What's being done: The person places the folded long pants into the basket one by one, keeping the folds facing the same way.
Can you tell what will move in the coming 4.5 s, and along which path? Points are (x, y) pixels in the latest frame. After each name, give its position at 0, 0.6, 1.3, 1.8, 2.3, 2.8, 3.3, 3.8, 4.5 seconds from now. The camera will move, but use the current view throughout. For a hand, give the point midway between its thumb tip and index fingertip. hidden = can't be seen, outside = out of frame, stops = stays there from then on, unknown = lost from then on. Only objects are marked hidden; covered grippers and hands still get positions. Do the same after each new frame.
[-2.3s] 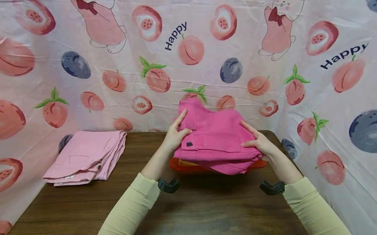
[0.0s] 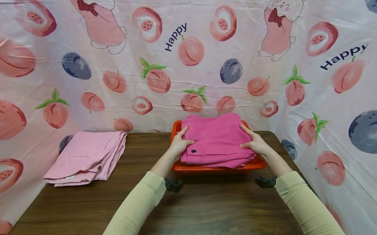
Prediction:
left hand: (185, 133) (185, 134) (186, 136) (186, 139) (185, 141) (184, 140) (186, 137) stops
right hand: (233, 135) (232, 138) (230, 139) (229, 141) stops

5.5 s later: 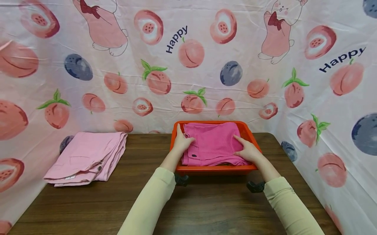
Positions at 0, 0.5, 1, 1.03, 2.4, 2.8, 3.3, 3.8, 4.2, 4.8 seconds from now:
left hand: (180, 131) (179, 130) (178, 126) (177, 126) (181, 135) (182, 135) (191, 140) (193, 147) (192, 151) (191, 151)
right hand: (226, 143) (228, 142) (228, 141) (228, 140) (224, 147) (224, 147) (223, 146) (222, 150) (221, 152) (222, 154)

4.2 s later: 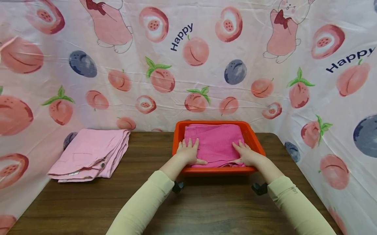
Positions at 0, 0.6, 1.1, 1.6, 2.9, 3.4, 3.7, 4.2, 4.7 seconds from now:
left hand: (195, 150) (193, 150) (193, 144) (196, 136) (197, 141) (197, 141) (198, 141) (197, 143) (196, 150)
right hand: (224, 152) (224, 153) (224, 148) (224, 136) (216, 140) (216, 140) (216, 140) (218, 142) (220, 150)

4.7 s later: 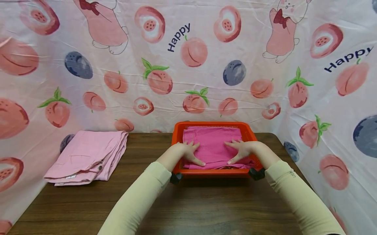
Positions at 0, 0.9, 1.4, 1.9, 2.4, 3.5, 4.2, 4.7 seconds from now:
left hand: (195, 152) (193, 156) (193, 157) (193, 157) (191, 157) (164, 145) (137, 142) (116, 147)
right hand: (219, 152) (223, 156) (223, 158) (223, 158) (224, 156) (208, 145) (185, 148) (167, 152)

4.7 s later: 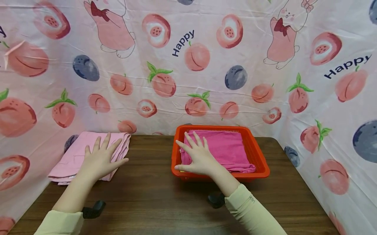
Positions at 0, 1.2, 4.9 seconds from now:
left hand: (120, 148) (76, 155) unknown
right hand: (170, 153) (131, 158) (117, 164)

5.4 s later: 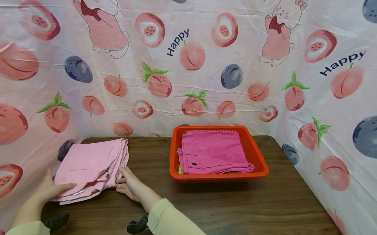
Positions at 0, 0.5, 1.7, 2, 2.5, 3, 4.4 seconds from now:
folded light pink pants: (91, 168) (91, 172) (93, 176) (95, 177) (96, 177) (98, 176) (107, 160)
right hand: (116, 166) (118, 165) (101, 178) (105, 179) (111, 182) (112, 177) (124, 163)

